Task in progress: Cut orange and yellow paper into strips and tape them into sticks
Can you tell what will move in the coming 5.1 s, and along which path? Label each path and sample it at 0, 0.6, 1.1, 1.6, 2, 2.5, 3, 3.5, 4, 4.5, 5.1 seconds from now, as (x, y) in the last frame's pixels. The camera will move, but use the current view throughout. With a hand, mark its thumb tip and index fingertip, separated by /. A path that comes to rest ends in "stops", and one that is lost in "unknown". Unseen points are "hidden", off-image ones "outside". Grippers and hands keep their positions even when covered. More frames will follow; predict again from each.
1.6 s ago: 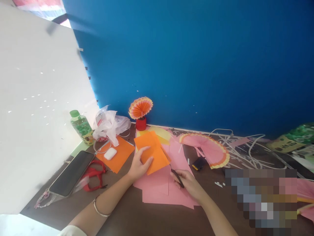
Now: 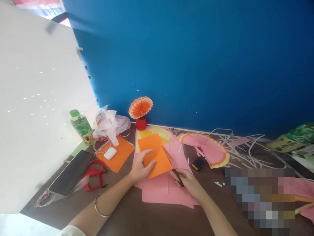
orange paper sheet: (155, 155) (156, 157) (157, 158) (157, 158) (158, 160) (159, 161) (159, 162) (160, 162) (160, 163) (161, 164) (163, 169)
left hand: (153, 161)/(153, 150) (154, 162)/(154, 152) (155, 163)/(155, 153) (155, 164)/(155, 153) (156, 165)/(156, 154) (156, 167)/(157, 156) (157, 168)/(158, 157) (157, 169)/(159, 157) (158, 169)/(159, 158) (158, 171)/(160, 159) (160, 175)/(162, 163)

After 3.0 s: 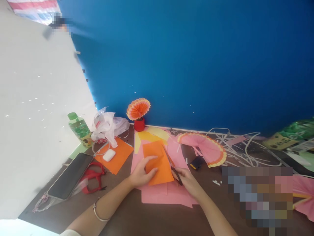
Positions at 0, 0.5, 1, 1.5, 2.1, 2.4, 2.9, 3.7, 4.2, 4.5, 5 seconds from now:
orange paper sheet: (158, 163) (158, 163) (158, 163) (159, 165) (161, 169) (163, 171) stops
left hand: (155, 168)/(156, 157) (156, 169)/(157, 158) (156, 170)/(157, 159) (156, 171)/(158, 160) (158, 175)/(161, 163) (160, 178)/(163, 166) stops
right hand: (171, 169)/(176, 178) (170, 169)/(175, 178) (170, 170)/(175, 178) (170, 170)/(176, 178) (172, 170)/(176, 177) (173, 168)/(174, 176) (174, 168)/(168, 172) (173, 168)/(170, 174) stops

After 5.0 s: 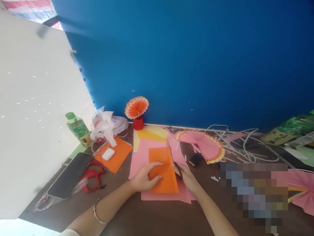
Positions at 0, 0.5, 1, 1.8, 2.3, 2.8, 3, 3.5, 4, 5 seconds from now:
black-handled scissors: (175, 163) (177, 160) (177, 163) (176, 164) (178, 164) (179, 163) (178, 163) (178, 164) (178, 163) (183, 160)
left hand: (160, 177)/(162, 164) (156, 171)/(158, 160) (157, 170)/(157, 158) (158, 173)/(159, 161) (160, 179)/(163, 167) (160, 180)/(163, 167) (160, 179)/(163, 167) (160, 180)/(163, 167) (160, 180)/(163, 167) (155, 170)/(157, 159)
right hand: (170, 165)/(171, 171) (175, 160)/(174, 169) (177, 164)/(175, 173) (174, 168)/(174, 169) unknown

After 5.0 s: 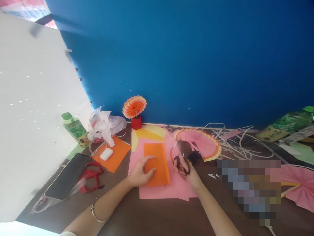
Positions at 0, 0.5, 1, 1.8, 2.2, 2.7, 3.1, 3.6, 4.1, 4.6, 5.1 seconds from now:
orange paper sheet: (156, 164) (142, 149) (144, 149) (146, 150) (145, 150) stops
black-handled scissors: (180, 159) (194, 153) (170, 169) (169, 167) stops
left hand: (153, 169)/(155, 158) (143, 154)/(141, 153) (145, 154)/(142, 149) stops
right hand: (181, 155)/(178, 166) (192, 154)/(184, 162) (168, 170)/(176, 181) (170, 168)/(173, 180) (169, 168)/(173, 180) (168, 168)/(173, 179) (168, 168)/(174, 180) (168, 168)/(175, 178) stops

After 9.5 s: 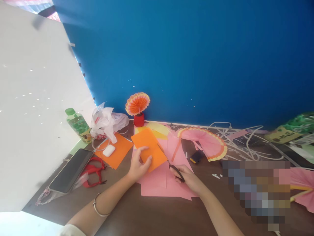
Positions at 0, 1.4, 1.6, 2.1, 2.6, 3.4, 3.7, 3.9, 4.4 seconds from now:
orange paper sheet: (149, 149) (150, 150) (150, 150) (151, 151) (152, 152) (153, 153) (154, 153) (154, 154) (161, 162)
left hand: (149, 156)/(148, 149) (150, 157)/(149, 150) (150, 158)/(149, 150) (151, 158)/(150, 150) (151, 159)/(150, 150) (152, 160)/(152, 152) (152, 160)/(152, 152) (153, 161)/(153, 153) (158, 169)/(160, 160)

